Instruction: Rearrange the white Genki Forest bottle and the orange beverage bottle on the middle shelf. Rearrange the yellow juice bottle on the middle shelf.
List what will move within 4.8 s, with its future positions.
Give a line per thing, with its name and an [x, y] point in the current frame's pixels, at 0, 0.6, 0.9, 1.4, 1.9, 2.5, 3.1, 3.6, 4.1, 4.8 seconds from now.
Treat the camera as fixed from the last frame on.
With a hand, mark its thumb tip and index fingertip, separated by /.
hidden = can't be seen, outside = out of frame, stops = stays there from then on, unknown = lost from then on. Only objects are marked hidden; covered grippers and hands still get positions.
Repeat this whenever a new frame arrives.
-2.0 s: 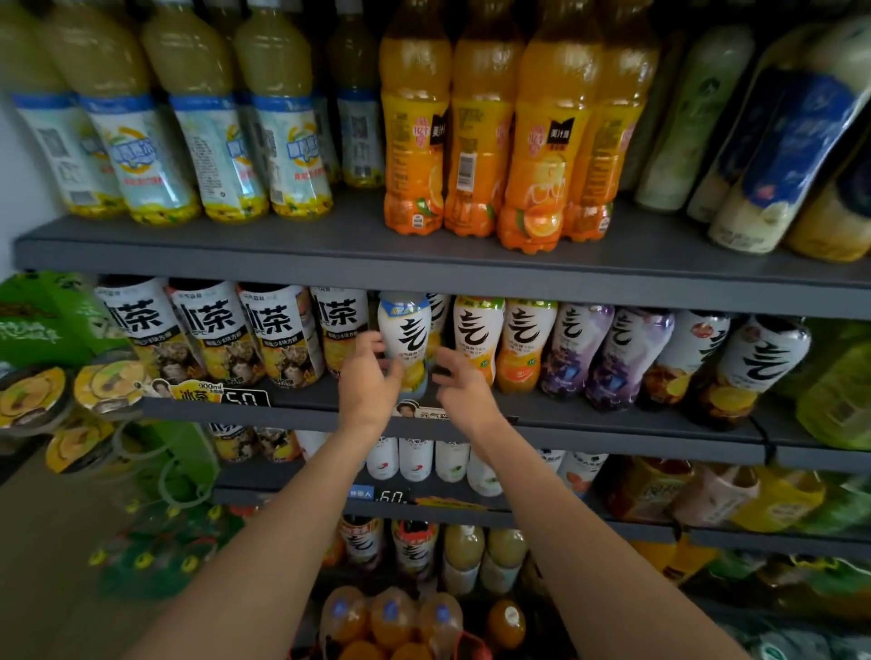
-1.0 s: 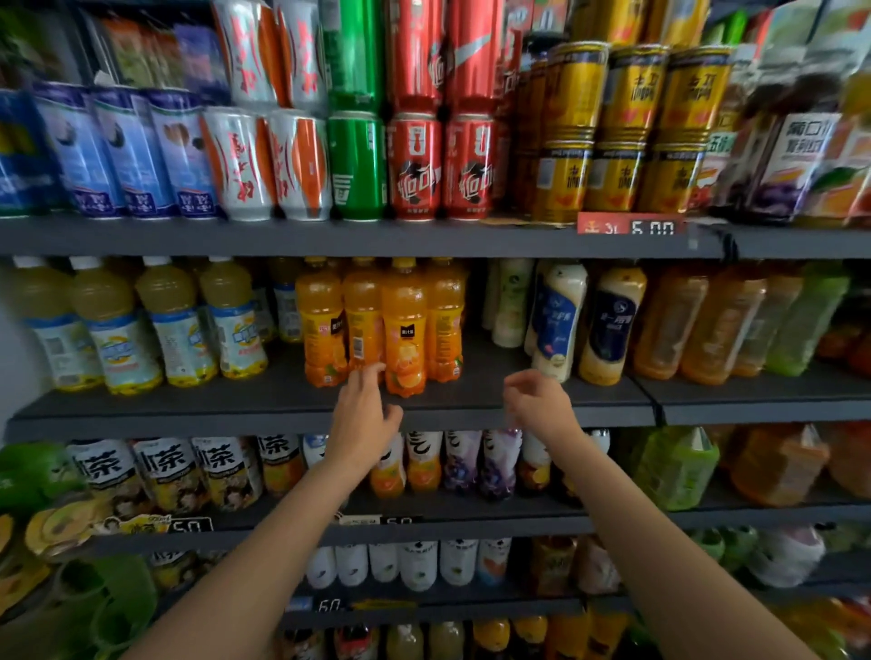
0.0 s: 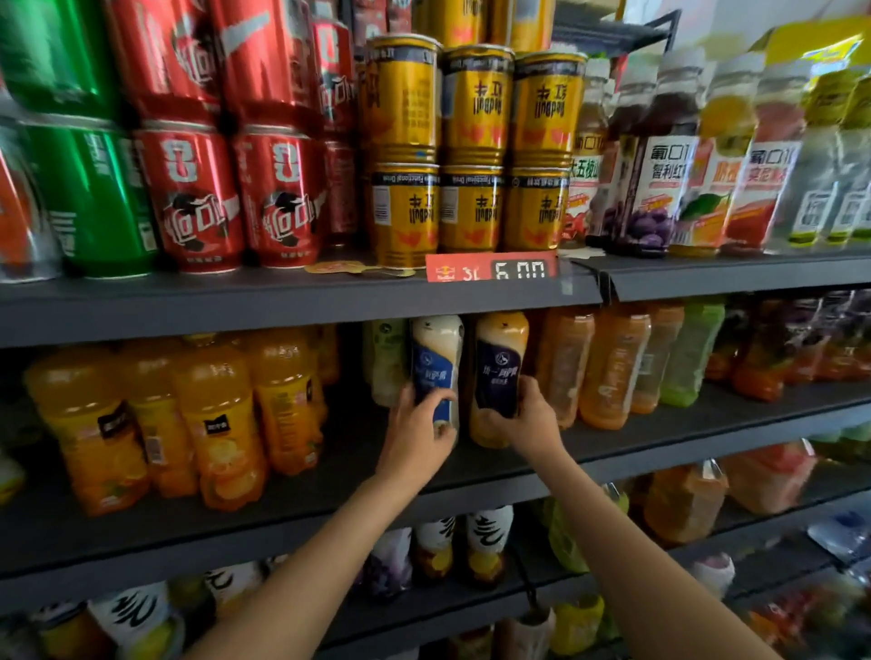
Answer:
white milk tea bottle with blue label: [435, 374] [455, 377] [456, 377] [437, 384] hidden hidden hidden hidden hidden hidden
left hand: [449, 424]/[458, 396] [458, 414]/[429, 389] [459, 411]/[421, 387] [209, 455]/[197, 422] outside outside outside outside outside outside
right hand: [483, 411]/[510, 377] [497, 413]/[505, 378] [500, 407]/[522, 375] [293, 411]/[306, 390] outside outside outside/[42, 402] outside outside outside

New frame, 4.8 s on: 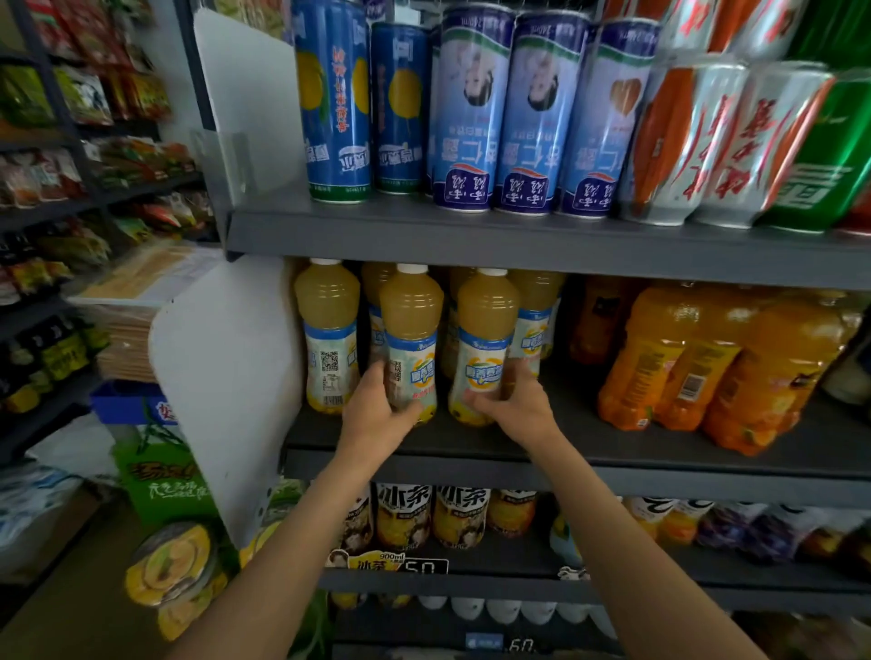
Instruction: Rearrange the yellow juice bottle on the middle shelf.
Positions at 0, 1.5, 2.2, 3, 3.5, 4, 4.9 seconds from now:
yellow juice bottle with blue label: [329, 337] [329, 337] [329, 337] [330, 333] [346, 339] [350, 342] [340, 342]
yellow juice bottle with blue label: [411, 344] [433, 347] [444, 352] [443, 351] [551, 367] [557, 345] [557, 345]
yellow juice bottle with blue label: hidden [386, 314] [414, 319] [415, 320] [415, 320] [415, 320] [408, 324]
left hand: [421, 399]/[394, 359] [394, 368]/[389, 338] [406, 364]/[421, 342] [346, 376]/[336, 350] [368, 364]/[335, 344] [374, 370]/[336, 348] [359, 380]/[317, 355]
right hand: [464, 393]/[489, 367] [405, 367]/[446, 351] [417, 372]/[467, 336] [417, 370]/[464, 345] [519, 393]/[558, 376] [490, 383]/[501, 357] [388, 370]/[428, 334]

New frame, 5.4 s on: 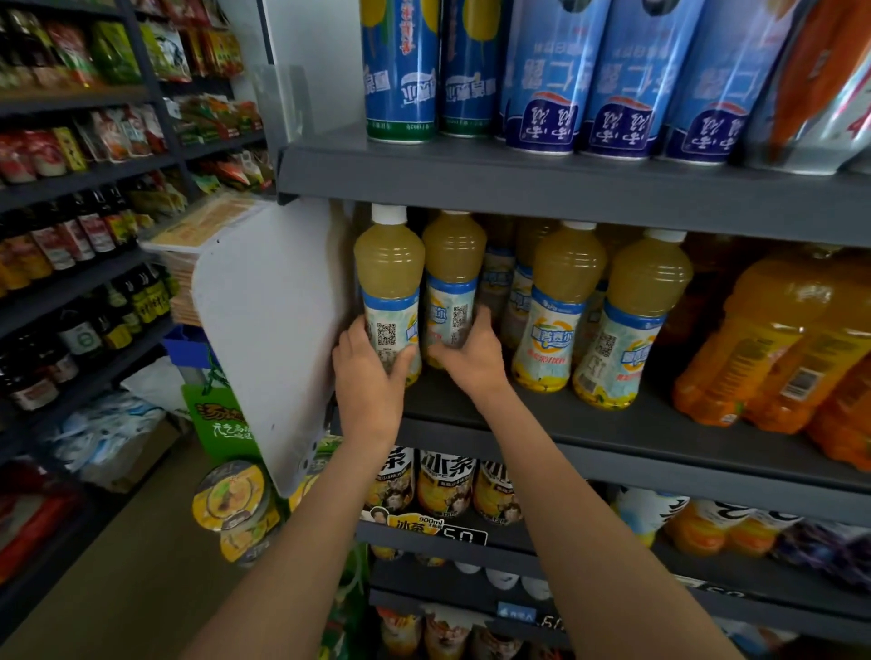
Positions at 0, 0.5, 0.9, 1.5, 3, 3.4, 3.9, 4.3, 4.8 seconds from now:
yellow juice bottle with blue label: [389, 299] [389, 302] [389, 299] [390, 301] [421, 301] stops
yellow juice bottle with blue label: [558, 308] [558, 308] [558, 308] [558, 308] [558, 308] [558, 308] [555, 307] [483, 315] [483, 315]
left hand: [409, 342]/[365, 314] [410, 342]/[366, 316] [411, 345]/[367, 319] [410, 343]/[366, 318] [443, 347]/[403, 314] [433, 346]/[404, 309] [568, 344]/[526, 306] [505, 348]/[464, 316] [505, 353]/[459, 314]
right hand: [428, 340]/[463, 309] [432, 339]/[484, 315] [424, 347]/[466, 323] [421, 327]/[472, 308] [424, 373]/[441, 328] [437, 372]/[454, 335] [541, 362]/[573, 322] [523, 348]/[550, 305] [504, 334]/[525, 309]

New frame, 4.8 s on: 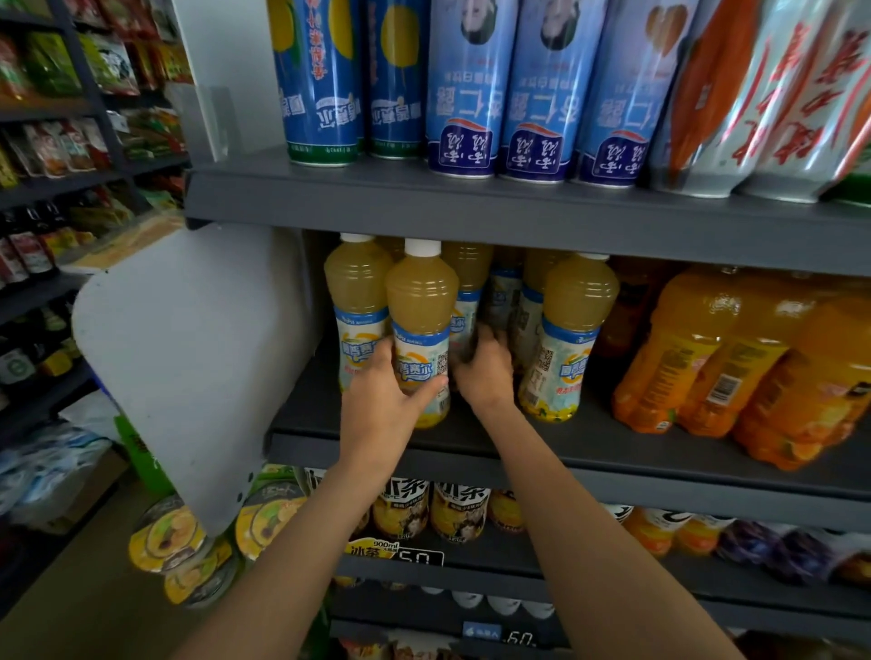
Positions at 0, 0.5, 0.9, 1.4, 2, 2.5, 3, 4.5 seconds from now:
yellow juice bottle with blue label: [568, 336] [568, 336] [568, 335] [509, 344] [487, 345] [489, 345] [508, 332] [505, 332]
yellow juice bottle with blue label: hidden hidden hidden [557, 314] [546, 312] [525, 300] hidden hidden
left hand: [446, 371]/[400, 333] [447, 368]/[405, 332] [454, 356]/[418, 327] [534, 374]/[487, 323] [506, 375]/[469, 328] [506, 376]/[468, 329] [521, 353]/[486, 316] [482, 379]/[467, 354]
right hand: [450, 351]/[471, 324] [478, 360]/[478, 329] [532, 377]/[590, 344] [487, 396]/[516, 373] [523, 363]/[545, 330] [491, 355]/[523, 330] [558, 353]/[564, 349] [537, 332]/[561, 316]

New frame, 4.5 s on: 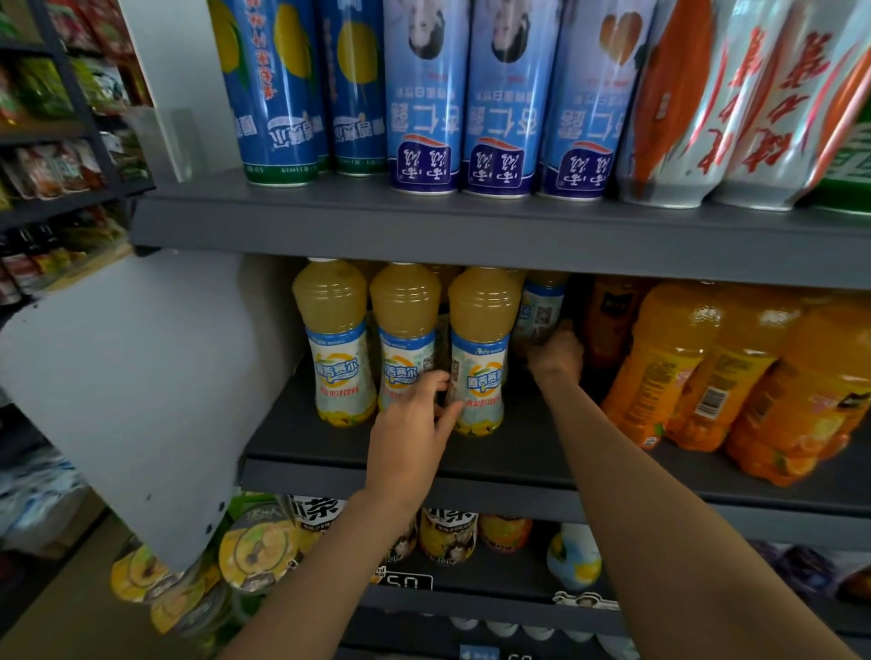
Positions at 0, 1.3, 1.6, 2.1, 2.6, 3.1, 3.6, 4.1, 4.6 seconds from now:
yellow juice bottle with blue label: [480, 348] [480, 348] [480, 348] [480, 348] [480, 348] [480, 348] [491, 341] [495, 339] [476, 346]
yellow juice bottle with blue label: [406, 340] [406, 340] [404, 343] [412, 342] [415, 342] [413, 340] [426, 331] [429, 332] [404, 339]
yellow juice bottle with blue label: [540, 310] [559, 357] [557, 356] [572, 351] stops
left hand: [461, 397]/[446, 371] [457, 402]/[441, 372] [412, 394]/[373, 369] [428, 392]/[381, 361] [428, 393]/[383, 358] [347, 383]/[311, 355] [431, 391]/[389, 354] [434, 392]/[394, 359] [414, 404]/[372, 370]
right hand: [523, 344]/[547, 328] [505, 410]/[575, 385] [525, 424]/[561, 385] [522, 404]/[588, 396] [529, 417]/[584, 387] [546, 404]/[601, 384] [462, 395]/[503, 377] [473, 396]/[504, 378] [458, 400]/[490, 378]

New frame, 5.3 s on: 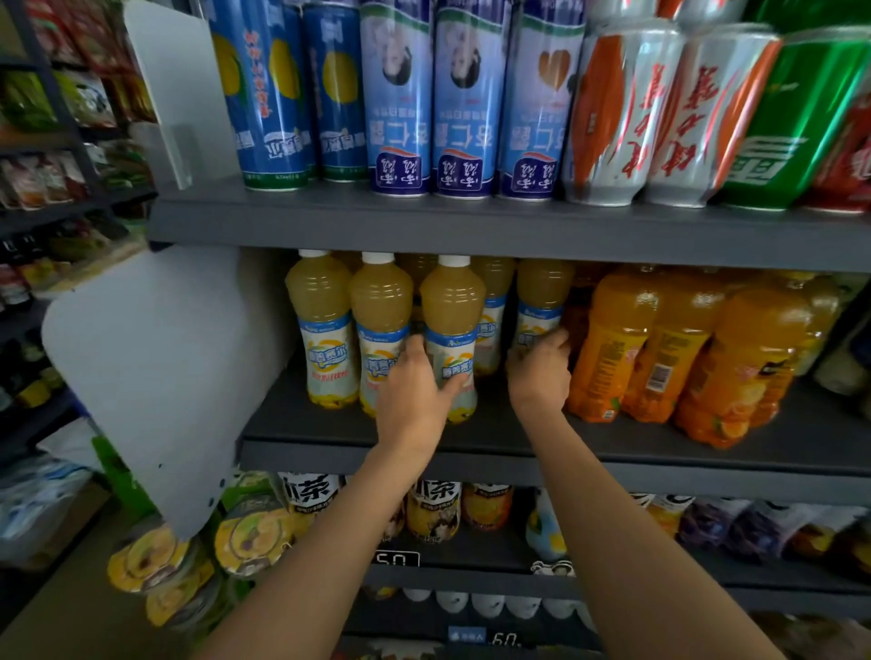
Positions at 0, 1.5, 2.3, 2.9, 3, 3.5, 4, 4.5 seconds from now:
yellow juice bottle with blue label: [452, 337] [540, 340] [540, 340] [524, 335] [529, 336] [491, 340] [471, 335] [463, 336]
yellow juice bottle with blue label: [382, 333] [388, 333] [394, 334] [402, 327] stops
yellow juice bottle with blue label: [540, 318] [484, 312] [483, 306] [505, 311] [509, 312] [533, 318] stops
left hand: [462, 367]/[423, 338] [399, 379]/[357, 351] [399, 376]/[359, 346] [409, 368]/[370, 335] [409, 369]/[368, 335] [353, 374]/[310, 349] [396, 380]/[361, 349] [424, 384]/[376, 344]
right hand: [512, 349]/[554, 331] [417, 349]/[425, 330] [464, 347]/[499, 334] [474, 363]/[499, 336] [494, 362]/[550, 336] [458, 372]/[502, 362] [443, 368]/[482, 361] [478, 350]/[528, 336]

